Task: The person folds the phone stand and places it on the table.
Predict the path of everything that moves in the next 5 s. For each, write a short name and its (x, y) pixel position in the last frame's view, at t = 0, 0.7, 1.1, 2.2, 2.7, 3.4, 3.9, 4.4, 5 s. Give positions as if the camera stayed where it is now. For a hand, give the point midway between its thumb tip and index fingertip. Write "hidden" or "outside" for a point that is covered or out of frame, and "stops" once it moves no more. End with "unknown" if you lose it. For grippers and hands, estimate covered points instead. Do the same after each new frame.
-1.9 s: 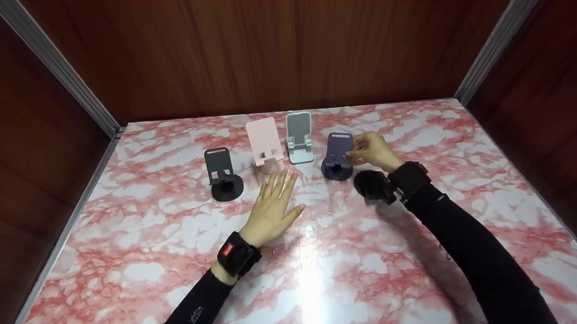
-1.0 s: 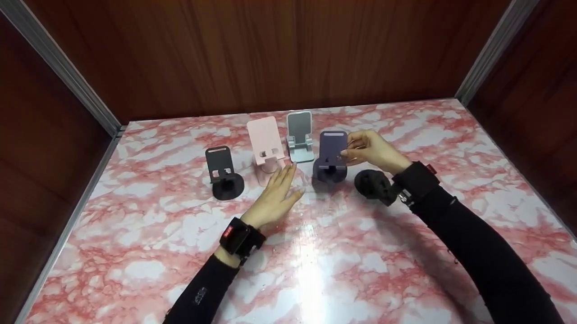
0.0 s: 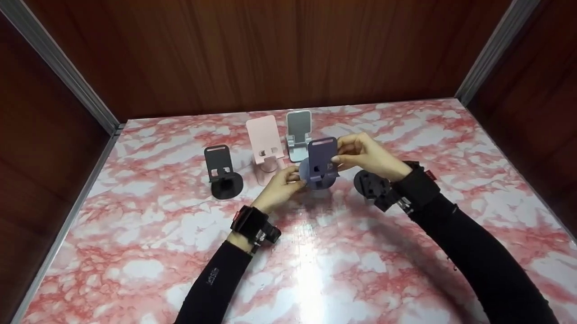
purple phone stand: (320, 163) (317, 164) (321, 167) (319, 171) (322, 174) (321, 174) (320, 170) (316, 172) (315, 176)
left hand: (310, 173) (309, 174) (311, 176) (303, 164) (305, 165) (309, 169) (308, 171) (309, 166) (312, 172)
right hand: (335, 156) (339, 160) (343, 162) (337, 173) (338, 176) (342, 175) (338, 160) (331, 161) (329, 165)

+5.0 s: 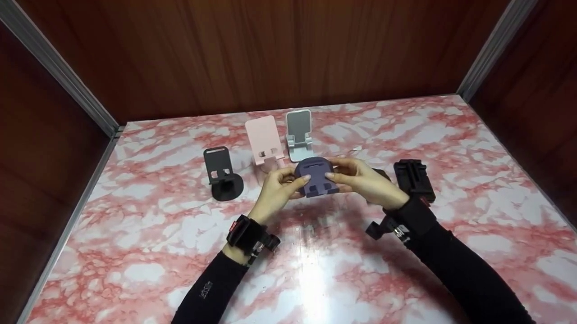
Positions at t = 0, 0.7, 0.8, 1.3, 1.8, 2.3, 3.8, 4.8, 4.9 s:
purple phone stand: (316, 176) (316, 180) (318, 181) (319, 184) (321, 186) (320, 187) (332, 184) (329, 188) (329, 188)
left hand: (313, 173) (314, 177) (315, 178) (318, 180) (318, 181) (318, 184) (294, 177) unknown
right hand: (330, 165) (331, 169) (332, 170) (332, 171) (333, 176) (333, 178) (341, 168) (343, 177) (341, 175)

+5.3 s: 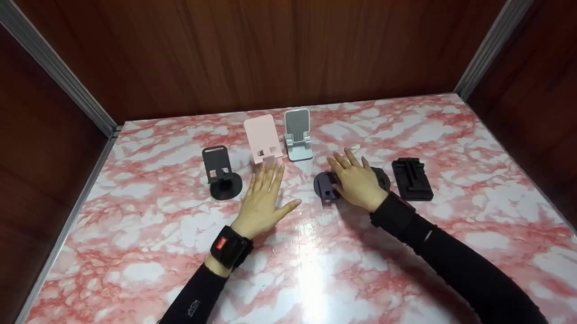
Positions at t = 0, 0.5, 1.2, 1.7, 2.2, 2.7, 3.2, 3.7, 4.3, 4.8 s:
white and grey phone stand: (298, 135) (298, 135) (298, 135) (298, 135) (298, 134) (303, 137) (308, 140) (314, 138) (310, 153) (309, 162)
left hand: (295, 180) (297, 177) (307, 178) unknown
right hand: (335, 169) (330, 155) (321, 130) (318, 117) (312, 117) (317, 119) (323, 119) (329, 118) (324, 132) (321, 139)

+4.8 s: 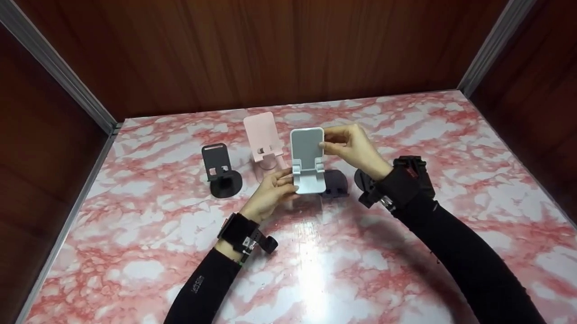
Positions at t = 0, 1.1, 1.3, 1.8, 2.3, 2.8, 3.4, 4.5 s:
left hand: (300, 175) (299, 174) (300, 173) (301, 174) (297, 169) (296, 161) (293, 162) (295, 166)
right hand: (321, 137) (312, 140) (312, 138) (314, 138) (310, 151) (313, 155) (310, 155) (320, 164)

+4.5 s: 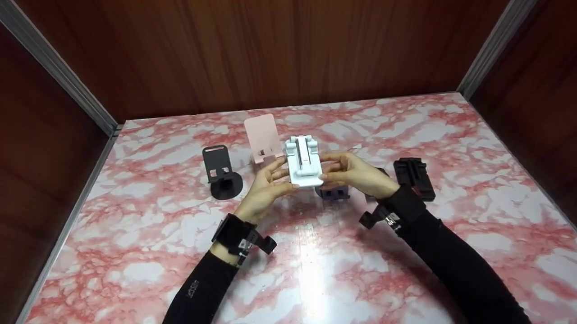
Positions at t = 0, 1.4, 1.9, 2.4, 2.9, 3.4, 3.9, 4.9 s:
white and grey phone stand: (304, 162) (295, 185) (295, 188) (296, 188) (302, 189) (300, 191) (302, 196) (302, 196)
left hand: (296, 168) (294, 183) (295, 187) (297, 187) (302, 194) (296, 190) (278, 155) (272, 133)
right hand: (320, 166) (324, 166) (328, 166) (327, 167) (327, 170) (328, 174) (331, 181) (335, 184)

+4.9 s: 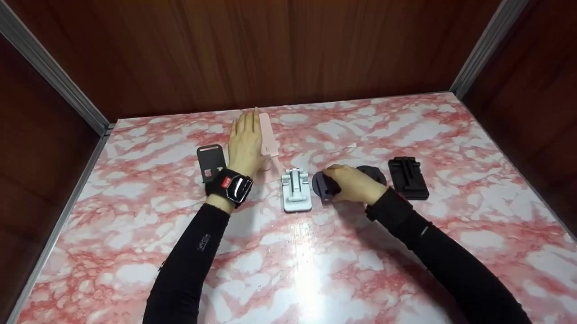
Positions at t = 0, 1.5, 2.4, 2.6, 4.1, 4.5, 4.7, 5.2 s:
pink phone stand: (268, 142) (285, 143) (310, 154) (311, 155) (305, 154) stops
left hand: (267, 132) (285, 129) (312, 141) (314, 140) (297, 151) (295, 155) (296, 157) (296, 160)
right hand: (330, 183) (326, 165) stops

